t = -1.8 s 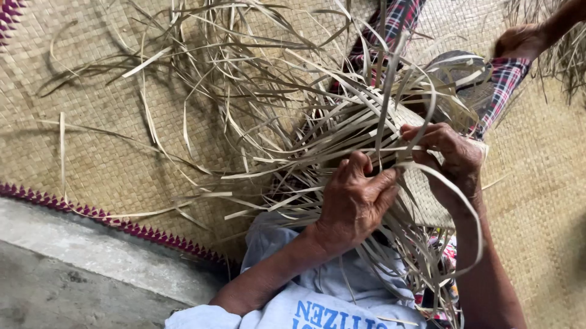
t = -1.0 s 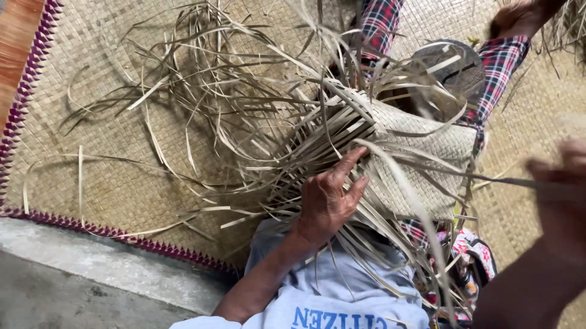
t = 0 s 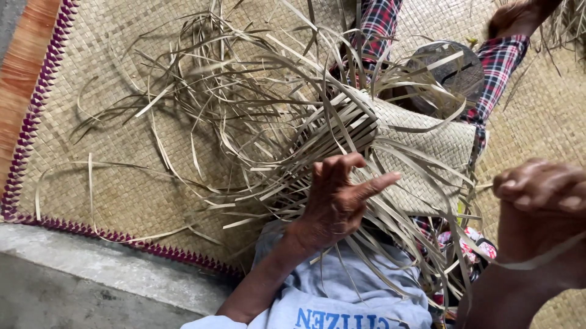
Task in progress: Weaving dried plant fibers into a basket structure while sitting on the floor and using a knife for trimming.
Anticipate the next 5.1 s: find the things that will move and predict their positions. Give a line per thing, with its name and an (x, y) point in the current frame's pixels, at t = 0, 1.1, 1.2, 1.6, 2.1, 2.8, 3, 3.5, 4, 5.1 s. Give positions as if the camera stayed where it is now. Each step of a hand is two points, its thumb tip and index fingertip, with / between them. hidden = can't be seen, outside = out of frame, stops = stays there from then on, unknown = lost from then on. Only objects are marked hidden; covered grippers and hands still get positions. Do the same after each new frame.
partly woven straw basket: (398, 155) (393, 156) (392, 155) (392, 153) (387, 157) (403, 151) (412, 158) (403, 155) (404, 157) (395, 161)
left hand: (361, 188)/(394, 171) (328, 205)/(323, 202) (325, 208)/(321, 206) (326, 202)/(304, 201) (313, 185)/(315, 204) (220, 195)/(242, 205) (273, 226)/(277, 250) (362, 161)/(347, 168) (357, 166)/(347, 172) (322, 180)/(319, 182)

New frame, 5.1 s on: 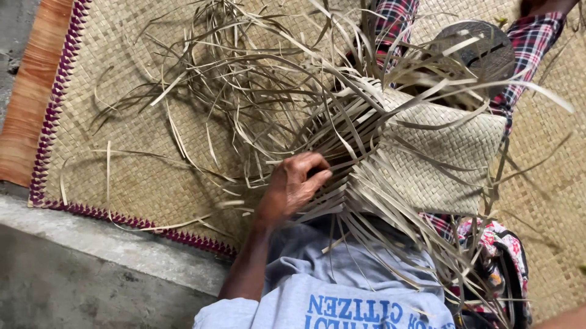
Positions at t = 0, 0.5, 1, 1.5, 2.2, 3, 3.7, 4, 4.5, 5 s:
partly woven straw basket: (407, 154) (419, 149) (409, 149) (418, 147) (430, 146) (427, 150) stops
knife with yellow-green handle: hidden hidden (515, 192) (453, 207) (449, 206) (418, 161) (421, 254) (422, 197) (419, 202) (425, 194)
left hand: (329, 172)/(327, 175) (257, 181)/(249, 163) (323, 192)/(315, 169) (340, 177)/(342, 166) (381, 207)/(390, 206) (391, 158)/(386, 155) (386, 157)/(392, 153) (375, 169)/(381, 166) (379, 211)/(369, 210) (368, 207)/(372, 179)

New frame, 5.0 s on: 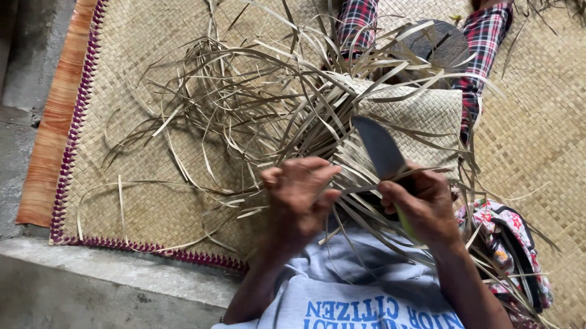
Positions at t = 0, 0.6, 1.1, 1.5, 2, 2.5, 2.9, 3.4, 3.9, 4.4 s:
partly woven straw basket: (385, 135) (380, 135) (380, 140) (375, 148) (368, 140) (363, 140) (361, 144) (354, 134) (362, 140) (359, 138)
knife with yellow-green handle: (390, 172) (444, 208) (484, 176) (496, 166) (439, 133) stops
left hand: (340, 190)/(342, 167) (321, 211)/(308, 217) (181, 189)/(184, 183) (173, 193)/(135, 193) (330, 149)/(317, 155) (321, 158)/(317, 170) (324, 160)/(326, 165) (324, 158)/(327, 165) (328, 159)/(330, 161) (321, 159)/(324, 169)
right hand: (379, 185)/(385, 191) (447, 200)/(442, 203) unknown

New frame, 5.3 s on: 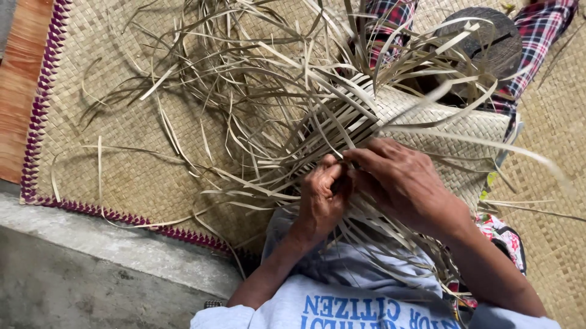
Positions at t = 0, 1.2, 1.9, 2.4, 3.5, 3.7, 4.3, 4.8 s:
left hand: (352, 177)/(350, 178) (351, 167)/(350, 177) (356, 168)/(349, 176) (348, 179)/(338, 166) (352, 164)/(361, 167) (357, 164)/(361, 166) (357, 167)/(361, 168) (357, 169)/(362, 168)
right hand: (357, 181)/(348, 157) (379, 197)/(366, 174) (354, 160)/(351, 171) (363, 157)/(356, 149) (379, 200)/(371, 198) (385, 196)/(377, 194) (380, 184)/(376, 186) (388, 154)/(372, 151)

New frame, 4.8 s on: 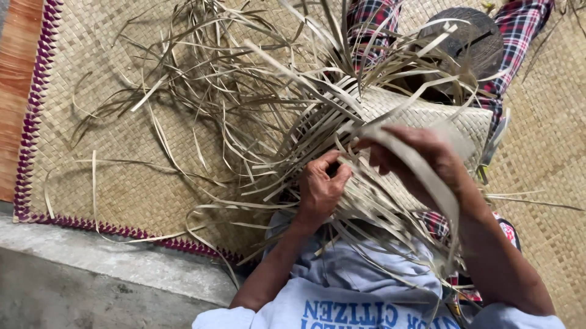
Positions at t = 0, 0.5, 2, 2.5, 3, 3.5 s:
left hand: (347, 169)/(352, 169) (350, 167)/(355, 164) (359, 163)/(358, 152) (367, 157)/(358, 157) (357, 144)/(355, 149) (253, 78)/(253, 87)
right hand: (375, 153)/(360, 151) (375, 172)/(357, 165) (441, 168)/(428, 144) (391, 168)/(388, 158) (380, 200)/(372, 186) (374, 215)/(365, 210)

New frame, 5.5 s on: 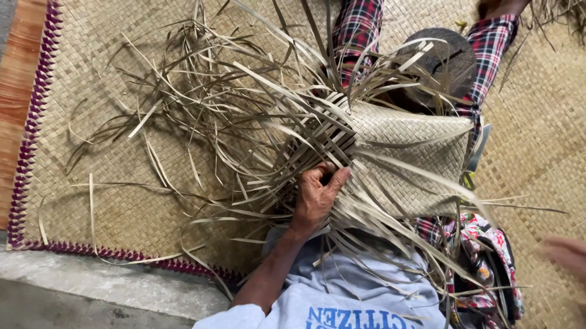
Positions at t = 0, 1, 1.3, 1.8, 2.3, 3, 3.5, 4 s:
left hand: (347, 173)/(343, 180) (349, 176)/(346, 183) (346, 180)/(342, 192) (337, 167)/(331, 163) (345, 165)/(341, 164) (361, 160)/(346, 166) (363, 159)/(335, 150) (370, 177)/(372, 170)
right hand: (566, 302)/(544, 246) (353, 184)/(363, 132) (312, 94)/(311, 57) (284, 92)/(304, 89) (361, 116)/(381, 114) (355, 153)/(359, 154) (365, 163)/(364, 153) (371, 140)/(371, 138)

